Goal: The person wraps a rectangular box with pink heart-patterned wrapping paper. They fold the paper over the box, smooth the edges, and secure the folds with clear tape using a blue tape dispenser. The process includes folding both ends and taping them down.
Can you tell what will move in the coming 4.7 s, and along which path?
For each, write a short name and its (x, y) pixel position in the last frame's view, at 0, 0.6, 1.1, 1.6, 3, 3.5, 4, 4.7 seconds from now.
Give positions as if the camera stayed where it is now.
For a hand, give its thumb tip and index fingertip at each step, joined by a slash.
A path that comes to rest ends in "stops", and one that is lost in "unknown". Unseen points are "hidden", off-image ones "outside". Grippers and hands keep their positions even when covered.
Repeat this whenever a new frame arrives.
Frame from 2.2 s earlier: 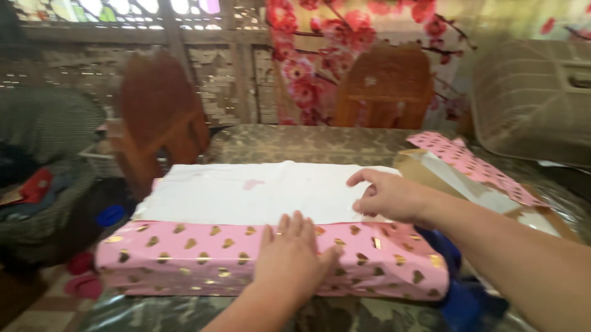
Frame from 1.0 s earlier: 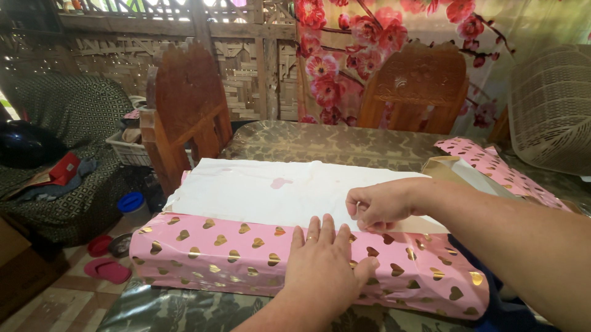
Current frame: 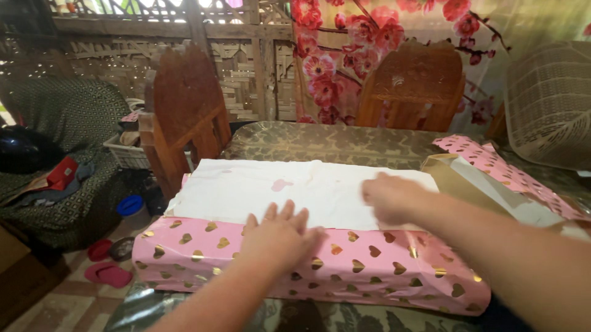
pink heart-patterned wrapping paper sheet: (300, 196) (287, 198) (293, 202) (302, 196) (314, 201) (319, 193) (324, 208) (324, 203)
left hand: (322, 234)/(306, 209) (240, 201)/(236, 180) (262, 209)/(261, 187) (249, 192)/(244, 169) (221, 198)/(225, 197) (219, 179)/(221, 175) (217, 199)/(225, 197) (219, 200)/(227, 197)
right hand: (377, 214)/(366, 202) (317, 220)/(321, 198) (294, 221)/(298, 200) (370, 192)/(372, 171) (424, 187)/(426, 170) (428, 179)/(426, 182) (440, 199)/(436, 188) (439, 161)/(437, 143)

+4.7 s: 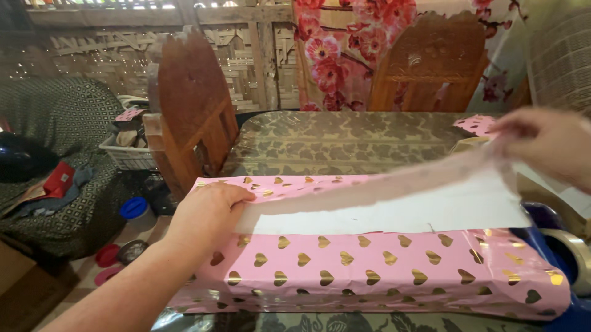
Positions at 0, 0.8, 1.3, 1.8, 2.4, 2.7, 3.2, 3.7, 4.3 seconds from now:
pink heart-patterned wrapping paper sheet: (360, 201) (329, 207) (346, 193) (344, 189) (356, 203) (354, 196) (343, 194) (344, 203) (344, 206)
left hand: (242, 204)/(248, 200) (248, 203)/(252, 203) (243, 183)/(246, 176) (237, 204)/(259, 193) (241, 233)/(257, 203) (249, 258)/(261, 213) (243, 252)/(262, 210) (250, 238)/(262, 214) (251, 232)/(261, 215)
right hand: (490, 147)/(485, 126) (383, 205)/(379, 195) (308, 240)/(287, 218) (276, 238)/(268, 211) (290, 242)/(293, 243) (304, 242)/(313, 243) (317, 237)/(310, 206) (382, 231)/(383, 225) (491, 153)/(494, 166)

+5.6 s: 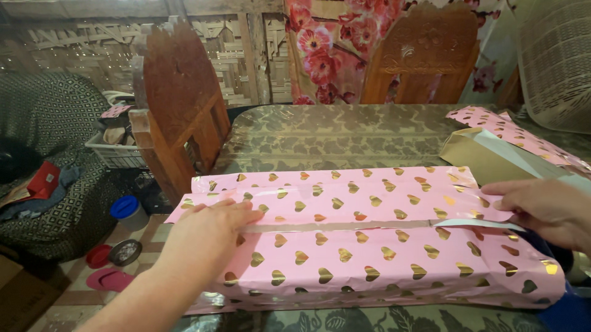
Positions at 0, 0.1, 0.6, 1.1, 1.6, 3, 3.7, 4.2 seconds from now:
pink heart-patterned wrapping paper sheet: (344, 205) (343, 204) (354, 185) (353, 189) (348, 209) (343, 205) (344, 202) (347, 201)
left hand: (235, 234)/(256, 215) (230, 232)/(248, 215) (195, 169)/(198, 167) (196, 178)/(197, 169) (197, 224)/(206, 215) (199, 220)/(209, 209) (194, 218)/(206, 203) (193, 224)/(201, 211)
right hand: (502, 205)/(484, 193) (503, 199)/(486, 187) (510, 173)/(497, 159) (503, 184)/(492, 169) (496, 204)/(474, 192) (499, 196)/(492, 190) (507, 203)/(493, 193) (515, 204)/(507, 201)

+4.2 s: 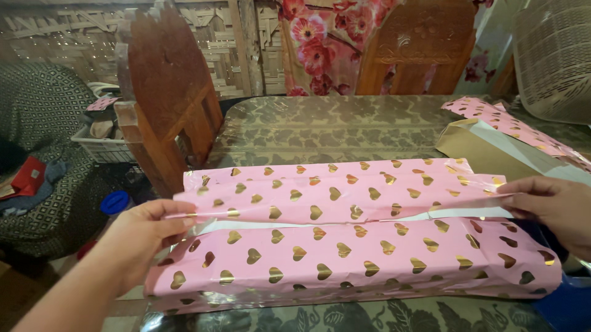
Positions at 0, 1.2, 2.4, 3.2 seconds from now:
left hand: (185, 224)/(194, 211) (200, 242)/(212, 214) (322, 224)/(315, 194) (323, 220)/(317, 190)
right hand: (510, 199)/(501, 195) (440, 170)/(428, 144) (371, 211)/(360, 184) (331, 221)/(325, 193)

